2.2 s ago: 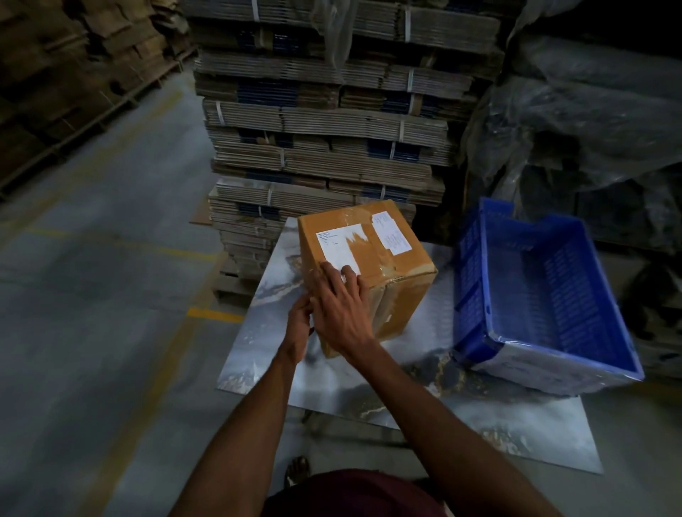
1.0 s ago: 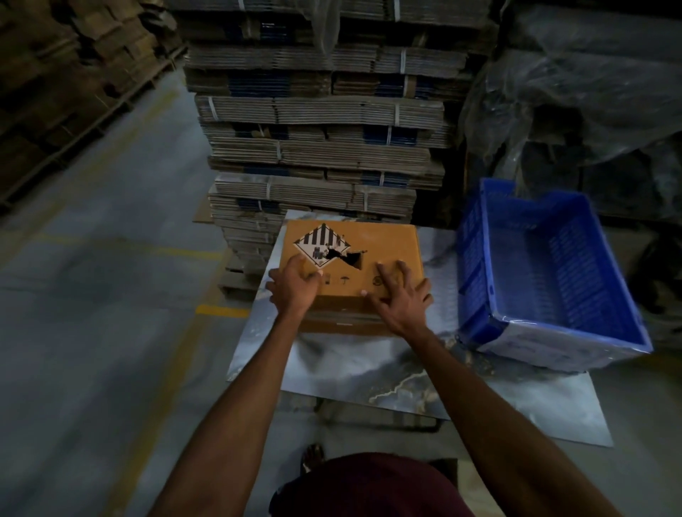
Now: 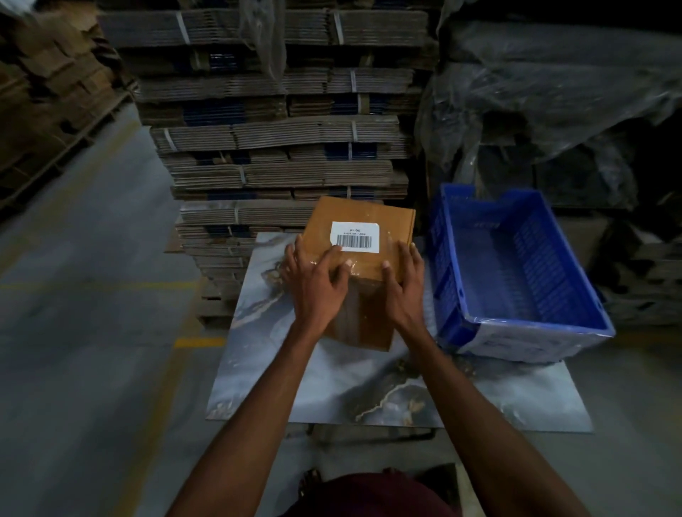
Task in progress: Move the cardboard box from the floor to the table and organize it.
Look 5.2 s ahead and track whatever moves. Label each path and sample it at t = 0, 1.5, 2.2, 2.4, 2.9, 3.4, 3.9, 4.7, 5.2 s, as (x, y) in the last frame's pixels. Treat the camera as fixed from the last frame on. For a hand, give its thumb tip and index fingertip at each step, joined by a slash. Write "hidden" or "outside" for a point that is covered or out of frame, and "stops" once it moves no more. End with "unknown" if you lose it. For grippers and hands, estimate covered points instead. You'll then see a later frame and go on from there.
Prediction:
orange-brown cardboard box with barcode label: (355, 269) (345, 259) (349, 263) (350, 263) (358, 269) (366, 325) (372, 357) (543, 189) (571, 154)
left hand: (344, 264)/(337, 250) (313, 270)/(288, 246) (305, 235)/(297, 220) (323, 229)/(299, 214) (342, 262)/(313, 234) (360, 335)/(326, 292) (345, 387)/(317, 335) (522, 194)/(510, 145) (570, 144)/(561, 106)
right hand: (387, 261)/(403, 241) (362, 274)/(377, 254) (364, 252)/(380, 228) (367, 248)/(385, 233) (382, 268)/(406, 240) (390, 335)/(428, 297) (408, 393)/(457, 355) (622, 194)/(672, 150) (635, 149)/(665, 117)

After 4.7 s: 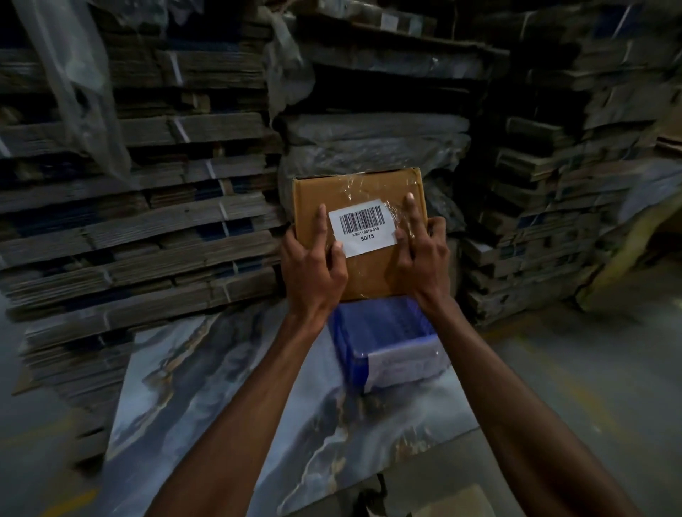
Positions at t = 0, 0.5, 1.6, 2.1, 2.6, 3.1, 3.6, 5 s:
orange-brown cardboard box with barcode label: (360, 235) (387, 205) (377, 233) (364, 251) (364, 250) (364, 265) stops
left hand: (336, 243)/(317, 208) (378, 197)/(364, 172) (366, 217)/(350, 200) (353, 225)/(338, 216) (359, 231)/(346, 221) (387, 300)/(381, 274) (497, 498)/(498, 455) outside
right hand: (402, 229)/(418, 194) (421, 193)/(430, 170) (404, 207)/(408, 189) (384, 217)/(387, 206) (382, 225)/(386, 213) (398, 295)/(410, 277) (498, 501)/(520, 483) outside

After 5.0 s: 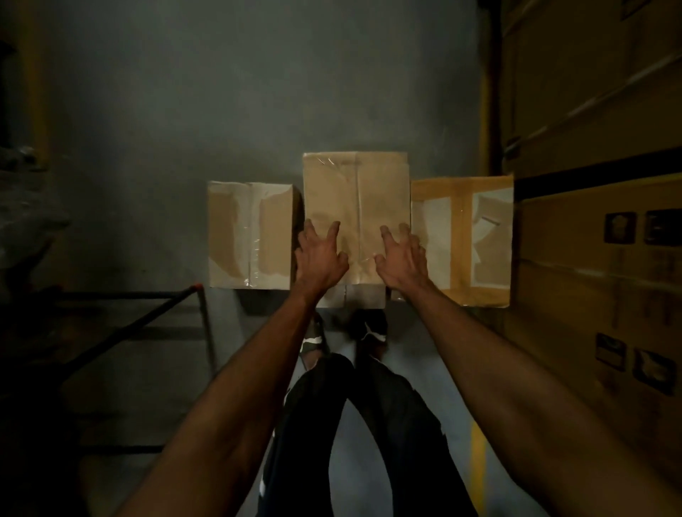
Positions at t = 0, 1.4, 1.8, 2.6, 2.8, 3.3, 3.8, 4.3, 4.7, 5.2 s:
light tan taped cardboard box: (355, 226) (334, 234) (332, 261) outside outside outside outside outside outside outside
left hand: (346, 252)/(334, 222) (324, 252)/(304, 220) (315, 278)/(289, 243) outside unknown
right hand: (376, 255)/(387, 226) (355, 250)/(366, 206) (352, 279)/(374, 234) unknown

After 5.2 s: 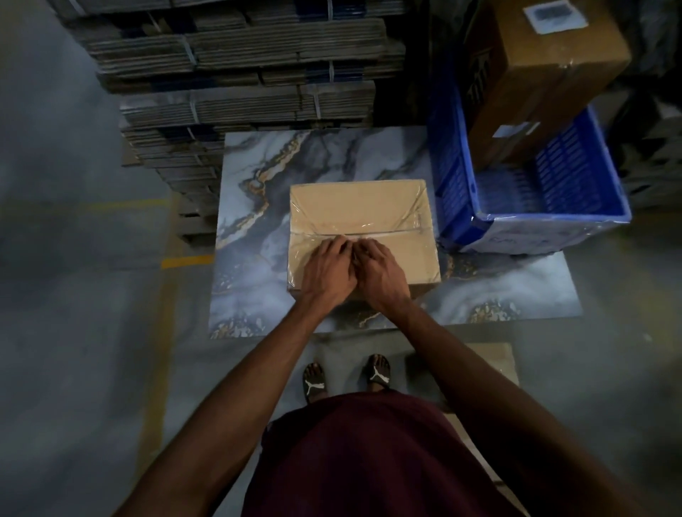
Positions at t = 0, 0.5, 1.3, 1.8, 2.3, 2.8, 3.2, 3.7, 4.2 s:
left hand: (353, 267)/(351, 247) (343, 264)/(339, 242) (336, 280)/(332, 262) (347, 298)/(347, 286) (358, 318)/(358, 281) (332, 293)/(338, 284) (321, 276)/(325, 268) (324, 246)/(322, 229) (326, 227)/(323, 209)
right hand: (356, 270)/(356, 253) (376, 257)/(382, 236) (412, 275)/(412, 258) (397, 301)/(395, 282) (379, 321)/(373, 288) (396, 294)/(391, 282) (409, 272)/(405, 263) (416, 235)/(416, 223) (408, 217)/(408, 202)

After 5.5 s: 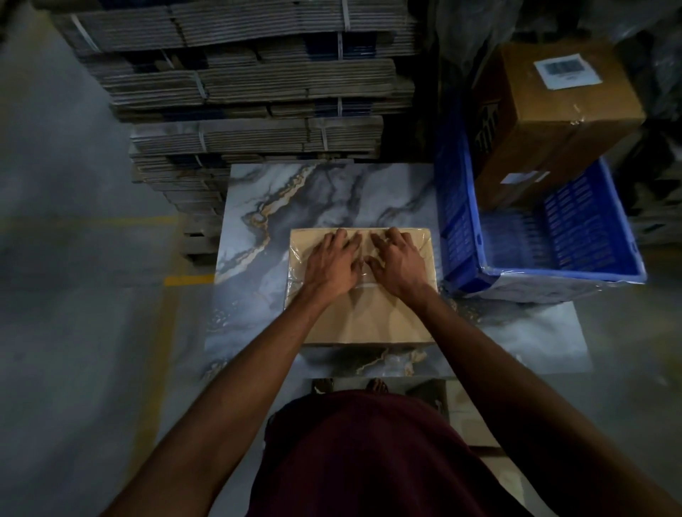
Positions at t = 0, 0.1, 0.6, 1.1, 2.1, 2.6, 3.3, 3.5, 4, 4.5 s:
light tan taped cardboard box: (360, 286) (361, 286) (362, 289) (362, 291) (363, 305) (361, 308) (368, 328) (376, 313) (370, 267) (367, 258)
left hand: (359, 261)/(356, 236) (361, 268)/(358, 241) (359, 276)/(360, 254) (353, 303)/(361, 287) (332, 362)/(328, 334) (321, 372)/(315, 338) (318, 331)/(301, 306) (326, 301)/(295, 262) (332, 255)/(314, 222) (365, 240)/(356, 208)
right hand: (370, 258)/(376, 237) (370, 265)/(372, 243) (377, 279)/(374, 263) (387, 300)/(384, 288) (402, 361)/(403, 334) (410, 374)/(414, 338) (422, 335)/(452, 296) (428, 304)/(462, 260) (418, 252)/(429, 218) (370, 234)/(373, 208)

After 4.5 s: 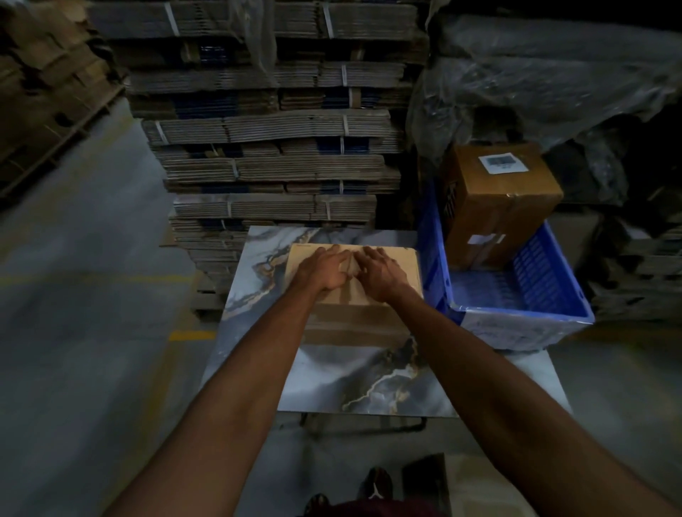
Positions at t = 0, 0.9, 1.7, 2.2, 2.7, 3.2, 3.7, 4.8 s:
left hand: (351, 275)/(345, 252) (342, 275)/(339, 249) (332, 283)/(332, 260) (345, 287)/(344, 270) (345, 287)/(346, 270) (346, 291)/(346, 274) (329, 297)/(325, 283) (309, 284)/(302, 261)
right hand: (355, 270)/(358, 252) (377, 274)/(381, 251) (384, 284)/(386, 264) (359, 287)/(365, 268) (354, 287)/(354, 273) (353, 293)/(355, 279) (375, 298)/(378, 282) (395, 279)/(410, 265)

